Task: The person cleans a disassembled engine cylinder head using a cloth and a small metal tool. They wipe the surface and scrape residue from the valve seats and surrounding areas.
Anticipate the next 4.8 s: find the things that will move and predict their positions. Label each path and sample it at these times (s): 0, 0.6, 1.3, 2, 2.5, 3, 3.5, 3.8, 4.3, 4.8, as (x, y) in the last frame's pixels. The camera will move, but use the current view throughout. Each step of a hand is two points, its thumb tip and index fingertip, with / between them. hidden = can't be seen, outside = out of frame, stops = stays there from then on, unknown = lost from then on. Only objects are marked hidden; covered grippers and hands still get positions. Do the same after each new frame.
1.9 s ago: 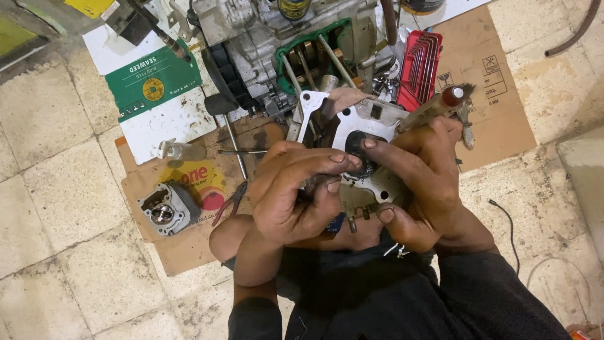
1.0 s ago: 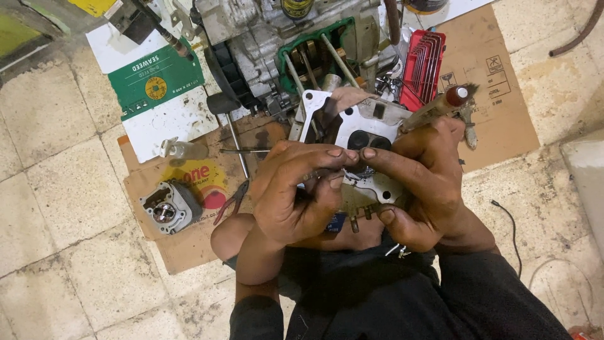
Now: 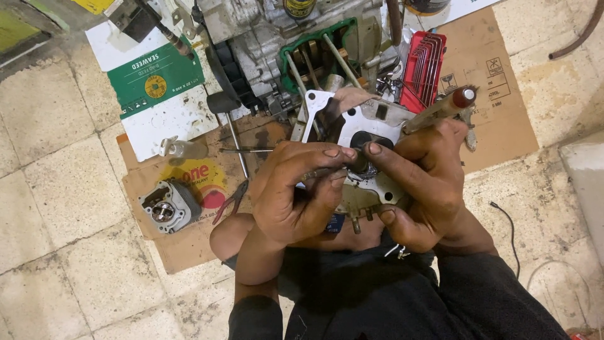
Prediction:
right hand: (389, 212)/(372, 146) (390, 213)/(376, 143) (392, 212)/(377, 143) (391, 213)/(378, 140) (386, 213)/(371, 148) (400, 217)/(382, 141) (394, 215)/(377, 141) (396, 216)/(387, 134) (393, 219)/(378, 139) (396, 218)/(384, 140)

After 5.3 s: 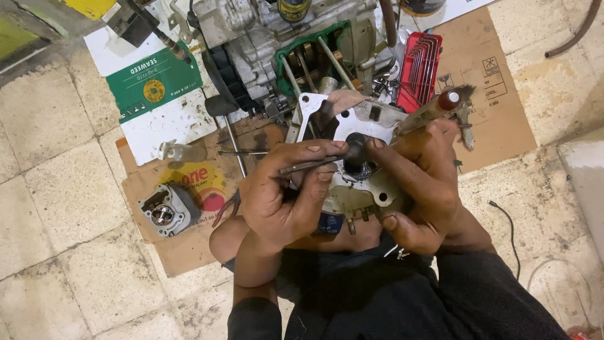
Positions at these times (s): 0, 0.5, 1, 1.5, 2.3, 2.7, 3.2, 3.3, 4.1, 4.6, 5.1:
dark metal engine valve: (326, 161) (327, 158) (320, 156) (318, 154) (319, 156) (309, 151) (315, 159) (316, 159) (316, 163) (331, 172) (326, 165)
clear-handled screwdriver with red cap: (426, 114) (426, 114) (426, 114) (426, 114) (426, 114) (426, 114) (426, 114) (426, 114) (426, 114) (426, 114) (491, 130)
left hand: (325, 171)/(315, 154) (331, 167)/(317, 149) (317, 165)/(314, 149) (318, 164)/(307, 161) (321, 163)/(304, 152) (311, 158)/(303, 144) (321, 163)/(299, 152) (322, 162)/(300, 151) (322, 166)/(300, 158) (342, 177)/(324, 173) (333, 169)/(318, 158)
right hand: (392, 218)/(374, 145) (395, 222)/(375, 149) (425, 219)/(388, 156) (382, 221)/(364, 153) (457, 210)/(402, 144) (424, 220)/(374, 156) (395, 219)/(368, 153) (392, 218)/(366, 153) (385, 217)/(363, 155) (427, 193)/(433, 169) (475, 103)/(525, 85)

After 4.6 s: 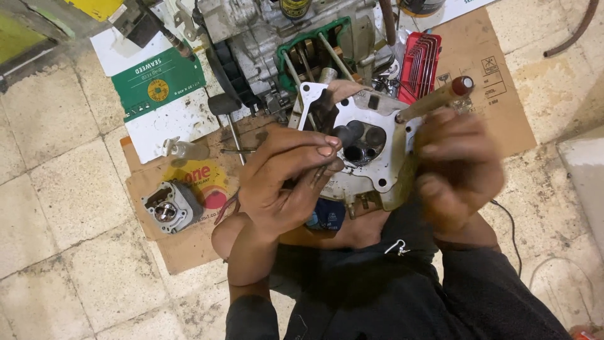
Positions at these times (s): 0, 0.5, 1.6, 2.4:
clear-handled screwdriver with red cap: (433, 101) (485, 115) (440, 143) (448, 138)
left hand: (342, 161)/(324, 154) (333, 152)/(319, 141) (331, 150)/(315, 136) (328, 152)/(311, 139)
right hand: (424, 177)/(430, 153) (471, 92)/(518, 71) (447, 145)/(439, 130) (460, 142)/(451, 128)

